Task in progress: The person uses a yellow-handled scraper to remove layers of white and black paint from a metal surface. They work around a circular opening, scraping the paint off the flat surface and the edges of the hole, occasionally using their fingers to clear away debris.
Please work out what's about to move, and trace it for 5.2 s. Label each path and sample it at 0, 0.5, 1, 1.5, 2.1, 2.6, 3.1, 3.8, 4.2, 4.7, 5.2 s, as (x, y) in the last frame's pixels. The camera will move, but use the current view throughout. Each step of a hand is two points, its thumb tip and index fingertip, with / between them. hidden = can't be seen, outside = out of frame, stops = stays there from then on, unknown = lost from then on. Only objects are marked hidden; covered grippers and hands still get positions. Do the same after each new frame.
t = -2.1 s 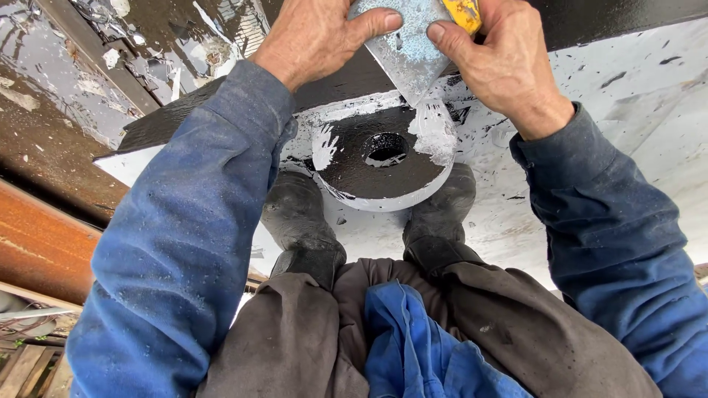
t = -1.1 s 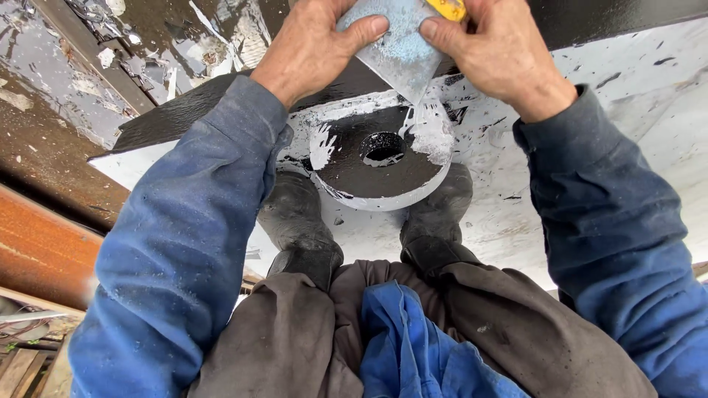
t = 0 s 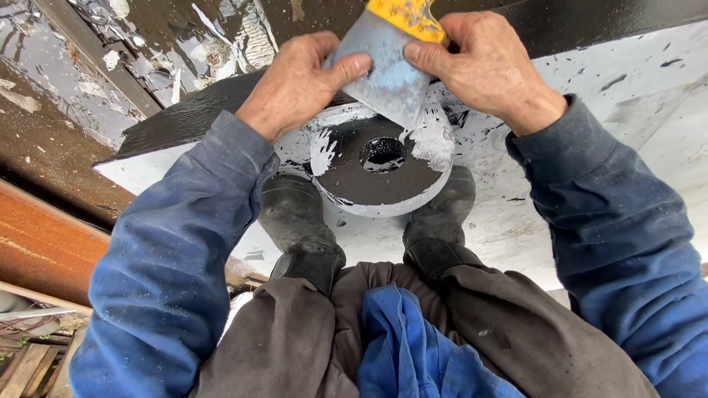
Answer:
yellow-handled metal scraper: (398, 33) (406, 18) (386, 33) (382, 37) (517, 91) (523, 127) (509, 130) (525, 125) (551, 142) (498, 171) (530, 154)
left hand: (365, 66)/(351, 61) (365, 29)/outside (353, 63)/(333, 55) (349, 65)/(331, 53) (462, 126)/(436, 115) (381, 146)/(374, 144) (256, 102)/(248, 92) (236, 102)/(233, 98) (234, 101)/(232, 104) (226, 99)/(225, 110) (230, 101)/(226, 113)
right hand: (411, 50)/(430, 49) (418, 36)/(423, 23) (399, 52)/(425, 58) (391, 60)/(431, 65) (517, 92)/(530, 34) (535, 127)/(505, 96) (536, 120)/(477, 108) (521, 128)/(478, 111) (559, 137)/(508, 118) (529, 166)/(474, 149) (546, 153)/(495, 135)

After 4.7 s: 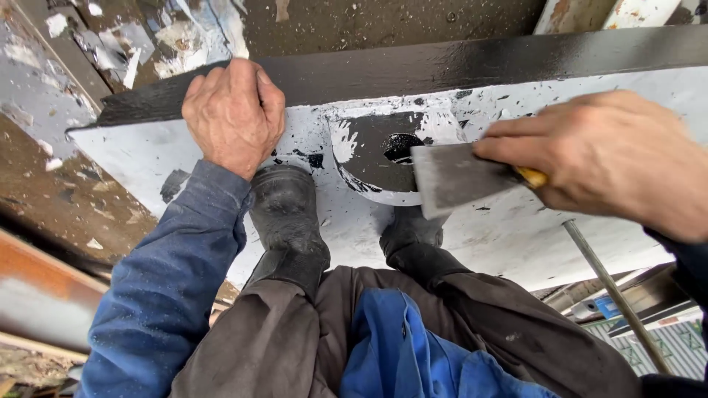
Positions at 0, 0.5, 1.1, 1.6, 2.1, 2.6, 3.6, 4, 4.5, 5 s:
yellow-handled metal scraper: (509, 170) (535, 157) (514, 142) (467, 147) (454, 123) (465, 152) (453, 121) (435, 116) (425, 100) (434, 86)
left hand: (259, 76)/(255, 86) (260, 78)/(254, 90) (268, 79)/(262, 91) (440, 173)/(418, 133) (392, 151)/(383, 137) (393, 165)/(397, 146) (400, 142)/(394, 127) (396, 136)/(389, 121) (388, 132)/(378, 115) (391, 128)/(375, 113)
right hand: (536, 166)/(488, 150) (549, 158)/(506, 140) (525, 131)/(503, 126) (508, 145)/(515, 144) (512, 153)/(528, 68) (458, 153)/(439, 133) (431, 137)/(446, 128) (430, 129)/(445, 122) (422, 126)/(425, 100) (423, 132)/(416, 96)

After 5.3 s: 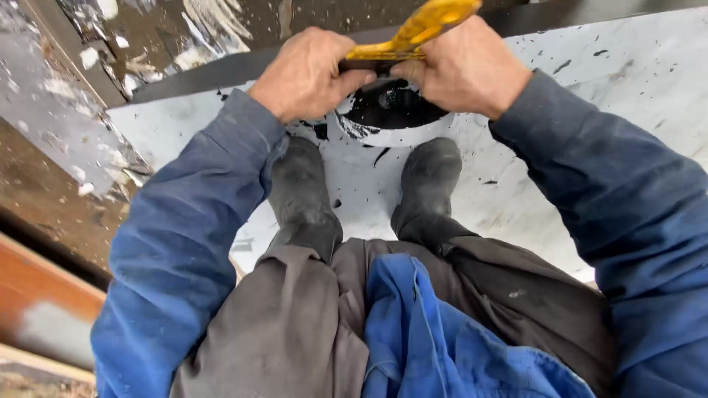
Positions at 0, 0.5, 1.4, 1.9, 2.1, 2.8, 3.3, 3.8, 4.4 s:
yellow-handled metal scraper: (398, 50) (398, 57) (409, 66) (426, 72) (423, 26) (381, 71) (394, 61) (415, 53) (417, 59)
left hand: (370, 88)/(353, 80) (370, 80)/(360, 64) (384, 78)/(381, 56) (397, 86)/(380, 70) (394, 94)/(384, 77) (361, 95)/(363, 77) (366, 88)/(367, 67) (371, 73)/(372, 58) (383, 79)/(374, 63)
right hand: (398, 85)/(392, 58) (401, 75)/(405, 54) (418, 73)/(424, 53) (428, 82)/(434, 56) (424, 87)/(425, 60) (392, 87)/(396, 64) (396, 83)/(390, 56) (413, 66)/(426, 61) (415, 75)/(433, 59)

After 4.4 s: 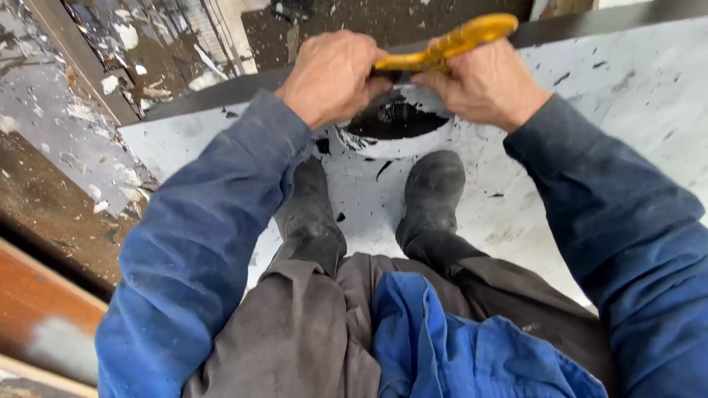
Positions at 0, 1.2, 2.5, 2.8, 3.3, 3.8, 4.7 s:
yellow-handled metal scraper: (420, 61) (345, 90) (307, 93) (326, 83) (322, 81) (321, 50) (307, 20)
left hand: (387, 82)/(378, 67) (319, 116)/(309, 103) (310, 108)/(304, 93) (311, 112)/(308, 94) (306, 99)/(298, 84) (307, 96)/(293, 75) (296, 61)/(292, 23)
right hand: (419, 77)/(437, 61) (341, 105)/(345, 92) (326, 94)/(334, 85) (328, 105)/(334, 85) (330, 87)/(335, 75) (323, 85)/(330, 68) (313, 41)/(304, 12)

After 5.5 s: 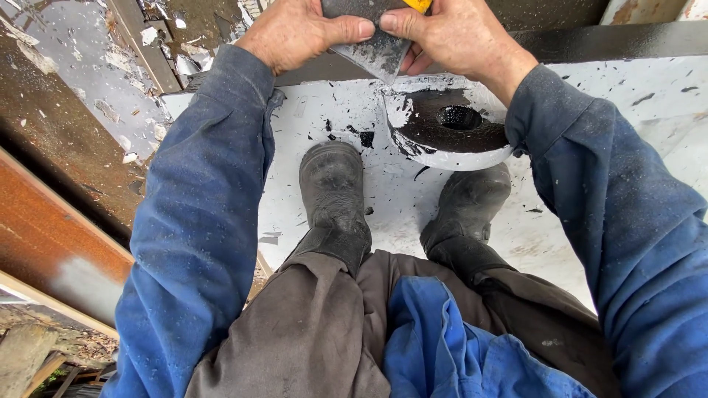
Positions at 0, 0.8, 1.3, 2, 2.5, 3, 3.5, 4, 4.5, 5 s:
yellow-handled metal scraper: (387, 13) (388, 14) (465, 38) (629, 276) outside outside outside (600, 86) (660, 99) (642, 97)
left hand: (366, 36)/(363, 17) (370, 37)/(366, 9) (436, 84)/(437, 63) (385, 140)/(406, 127) (376, 134)/(369, 129) (387, 170)/(361, 150) (393, 146)/(365, 148) (398, 118)/(397, 120) (371, 149)/(368, 115) (368, 166)/(368, 118)
right hand: (389, 22)/(388, 21) (392, 20)/(391, 21) (460, 77)/(450, 33) (626, 301)/(619, 329) outside outside outside (585, 80)/(552, 67) (645, 106)/(602, 108) (630, 108)/(588, 116)

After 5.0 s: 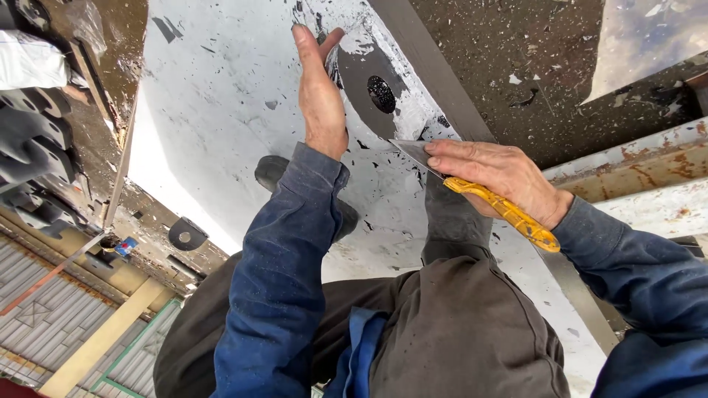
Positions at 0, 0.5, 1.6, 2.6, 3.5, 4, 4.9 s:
yellow-handled metal scraper: (462, 186) (468, 185) (463, 173) (454, 172) (449, 126) (458, 136) (446, 108)
left hand: (301, 49)/(343, 31) (296, 59)/(342, 38) (295, 62)/(345, 38) (297, 54)/(346, 35) (308, 39)/(349, 24) (311, 43)/(342, 27) (312, 34)/(349, 32)
right hand: (455, 190)/(432, 164) (461, 192)/(436, 164) (454, 177)/(431, 149) (447, 162)/(433, 134) (445, 130)/(429, 106) (452, 148)/(441, 127) (444, 119)/(428, 91)

